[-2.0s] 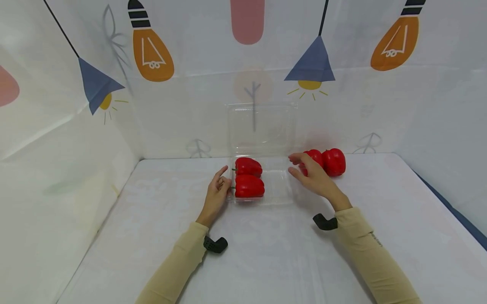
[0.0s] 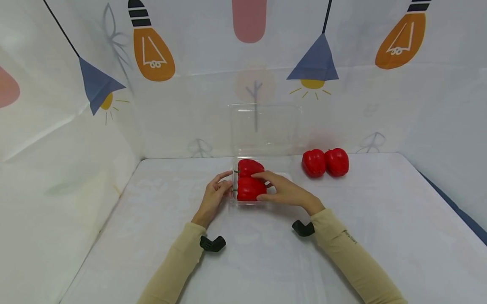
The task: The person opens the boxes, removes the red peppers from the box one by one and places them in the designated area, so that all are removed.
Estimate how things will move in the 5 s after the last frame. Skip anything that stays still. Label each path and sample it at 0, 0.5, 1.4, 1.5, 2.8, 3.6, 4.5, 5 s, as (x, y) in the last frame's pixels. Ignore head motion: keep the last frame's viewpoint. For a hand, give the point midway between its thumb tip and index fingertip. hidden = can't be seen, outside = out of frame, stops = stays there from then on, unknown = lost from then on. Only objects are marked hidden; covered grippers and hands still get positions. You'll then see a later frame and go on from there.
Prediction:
red bell pepper: (252, 189) (251, 187) (252, 187) (252, 187) (262, 186) (274, 183) (286, 179) (293, 178)
right hand: (256, 190) (256, 186) (256, 184) (256, 185) (267, 184) (280, 183) (292, 180) (300, 180)

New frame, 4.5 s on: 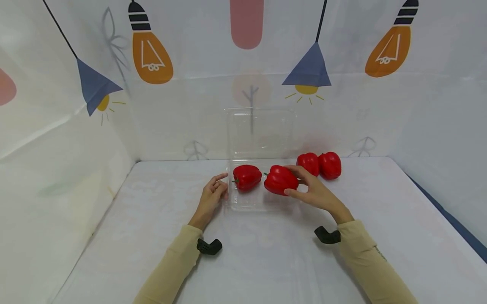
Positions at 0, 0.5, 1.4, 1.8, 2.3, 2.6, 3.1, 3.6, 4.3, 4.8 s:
red bell pepper: (282, 181) (288, 179) (299, 178) (306, 177) (312, 177) (314, 180) (315, 183) stops
right hand: (287, 182) (295, 181) (305, 178) (309, 174) (316, 175) (318, 177) (320, 179) stops

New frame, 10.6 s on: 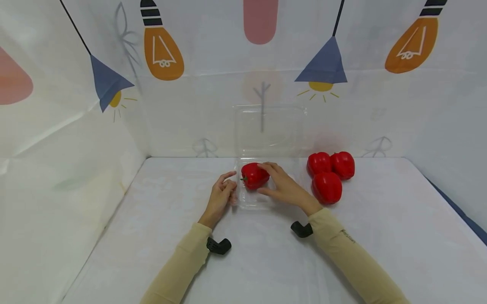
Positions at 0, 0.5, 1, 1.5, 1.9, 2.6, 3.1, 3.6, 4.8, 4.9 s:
red bell pepper: (255, 175) (255, 175) (255, 177) (257, 176) (260, 176) (267, 175) (272, 175) (279, 175) (294, 171) (296, 170)
right hand: (258, 180) (251, 178) (251, 178) (253, 178) (257, 177) (264, 177) (269, 177) (276, 177) (290, 170) (292, 169)

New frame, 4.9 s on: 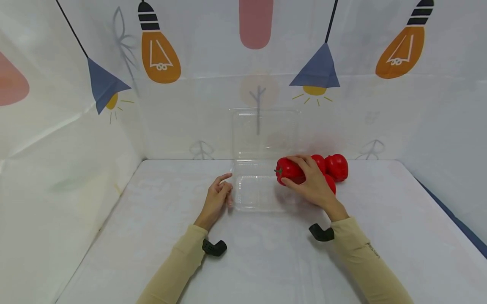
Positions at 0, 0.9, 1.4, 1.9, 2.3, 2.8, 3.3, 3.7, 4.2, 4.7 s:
red bell pepper: (291, 171) (302, 167) (308, 166) (316, 166) (324, 167) (334, 168) (340, 169) (344, 171) (347, 174) (349, 177)
right hand: (287, 171) (305, 164) (314, 161) (322, 158) (330, 158) (343, 158) (351, 159) (354, 161) (358, 163) (359, 166)

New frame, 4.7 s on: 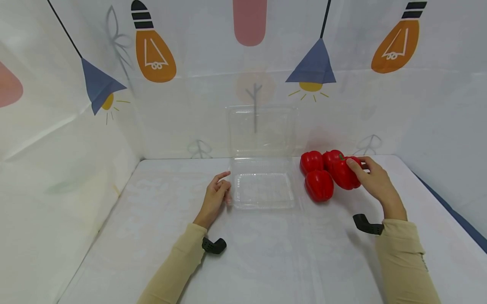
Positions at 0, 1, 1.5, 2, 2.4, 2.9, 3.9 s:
red bell pepper: (346, 173) (348, 180) (348, 183) stops
right hand: (356, 161) (359, 170) (357, 173) (355, 174) stops

